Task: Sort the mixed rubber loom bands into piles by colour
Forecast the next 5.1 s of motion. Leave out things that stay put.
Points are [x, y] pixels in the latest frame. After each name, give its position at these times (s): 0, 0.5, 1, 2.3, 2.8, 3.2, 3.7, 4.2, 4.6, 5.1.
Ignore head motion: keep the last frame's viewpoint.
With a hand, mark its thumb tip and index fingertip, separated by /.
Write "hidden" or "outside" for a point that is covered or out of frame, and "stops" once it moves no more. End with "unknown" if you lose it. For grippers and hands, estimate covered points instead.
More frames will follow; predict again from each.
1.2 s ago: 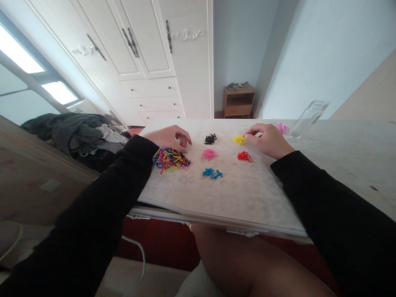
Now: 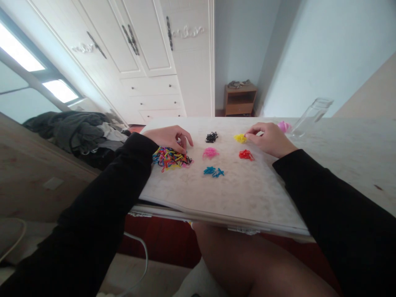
blue loom band: hidden hidden [193, 143] [219, 167] hidden hidden hidden hidden hidden hidden
black loom band: hidden hidden [194, 141] [221, 164] [221, 163] [219, 154] [206, 131] hidden hidden hidden
left hand: [185, 155]/[192, 149] [189, 148]/[192, 142] [195, 149]/[194, 141] [221, 170]/[218, 164] [222, 168]/[219, 163] [221, 158]/[215, 151] [207, 134]/[204, 130] [200, 129]/[198, 127] [181, 140]/[185, 140] [179, 145]/[183, 140]

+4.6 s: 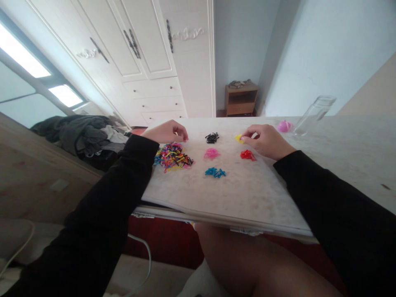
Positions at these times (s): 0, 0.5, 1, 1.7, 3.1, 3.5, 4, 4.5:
left hand: [183, 140]/[186, 141] [181, 145]/[184, 141] [188, 140]/[188, 133] [209, 151]/[207, 141] [210, 151]/[208, 143] [209, 146]/[205, 138] [210, 150]/[207, 141] [210, 142]/[206, 138]
right hand: [243, 138]/[241, 142] [242, 138]/[241, 142] [242, 138]/[241, 142] [209, 146]/[205, 147] [217, 146]/[218, 148] [219, 145]/[218, 144] [215, 148]/[213, 142] [217, 149]/[214, 148]

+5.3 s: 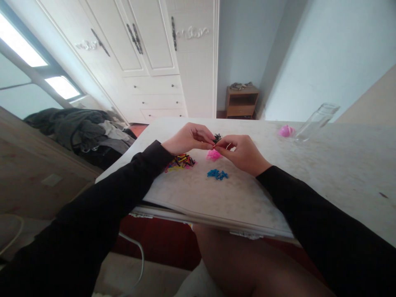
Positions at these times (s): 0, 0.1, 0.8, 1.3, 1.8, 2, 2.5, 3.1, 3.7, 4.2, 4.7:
red loom band: [214, 147] [213, 147] [254, 148] [254, 153] [258, 164] [258, 164] [258, 164] [258, 164] [258, 164] [258, 164] hidden
small tangle of black and pink loom bands: hidden hidden hidden [189, 165] [192, 159] [194, 156] [204, 149] [207, 145] [207, 132] [209, 141] [211, 144]
left hand: [215, 152]/[213, 142] [215, 152]/[213, 142] [190, 167]/[195, 161] [187, 170]/[189, 167] [188, 164]/[188, 162] [192, 163]/[191, 160] [205, 157]/[202, 153] [215, 145]/[209, 140] [210, 138]/[204, 135] [212, 145]/[206, 142] [213, 148]/[208, 144]
right hand: [215, 148]/[214, 152] [214, 150]/[214, 153] [258, 149]/[256, 149] [251, 152]/[253, 150] [250, 145]/[255, 147] [250, 144]/[255, 147] [219, 150]/[220, 150] [207, 150]/[210, 150] [243, 145]/[245, 144] [237, 145]/[236, 144] [216, 157]/[206, 143]

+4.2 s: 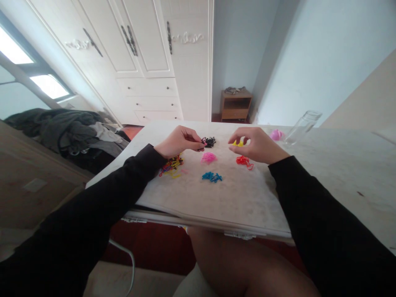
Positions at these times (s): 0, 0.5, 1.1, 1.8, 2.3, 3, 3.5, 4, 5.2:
small tangle of black and pink loom bands: [204, 144] [205, 147] [203, 143] [205, 146] [205, 145] [206, 150] [205, 147] [206, 152] [200, 142]
left hand: [207, 148]/[200, 145] [207, 151]/[203, 147] [207, 146]/[200, 144] [208, 150]/[200, 145] [208, 148]/[201, 144] [209, 153]/[204, 147] [209, 147]/[203, 142] [209, 155]/[206, 146] [205, 140]/[199, 137]
right hand: [231, 148]/[230, 147] [210, 160]/[201, 146] [217, 150]/[210, 141] [209, 152]/[202, 145] [213, 148]/[212, 153] [211, 150]/[210, 152] [211, 152]/[210, 150] [204, 154]/[203, 153] [217, 141]/[213, 142]

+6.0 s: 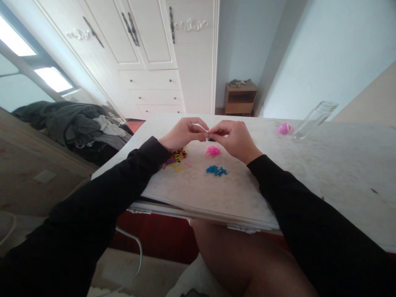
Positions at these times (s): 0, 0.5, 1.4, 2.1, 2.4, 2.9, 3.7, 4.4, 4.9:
red loom band: hidden hidden hidden [185, 141] [194, 138] [214, 143] [218, 144] [218, 146] [218, 148]
small tangle of yellow and black loom bands: hidden hidden hidden hidden [192, 138] [213, 144] [216, 146] stops
left hand: [211, 137]/[206, 132] [203, 137]/[205, 134] [181, 154]/[185, 149] [187, 145]/[186, 139] [195, 142]/[193, 136] [218, 147]/[212, 139] [218, 149]/[214, 140] [217, 152]/[214, 141] [217, 155]/[213, 145]
right hand: [209, 134]/[206, 136] [240, 136]/[245, 134] [252, 136]/[251, 136] [250, 136]/[251, 138] [250, 135]/[248, 137] [213, 145]/[216, 146] [222, 144]/[218, 145] [222, 145]/[219, 144] [219, 148]/[219, 145]

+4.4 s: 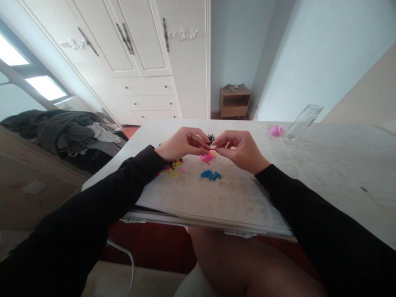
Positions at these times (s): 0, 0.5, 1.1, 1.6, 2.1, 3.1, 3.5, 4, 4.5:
red loom band: [212, 150] [211, 153] [212, 151] [214, 150] [239, 147] hidden hidden hidden hidden
right hand: [215, 149]/[212, 149] [212, 153]/[212, 149] [213, 150]/[214, 148] [220, 149]/[221, 148] [243, 147]/[242, 148] [245, 162]/[231, 148] [225, 160]/[221, 155] [209, 175]/[207, 172] [215, 152]/[220, 160]

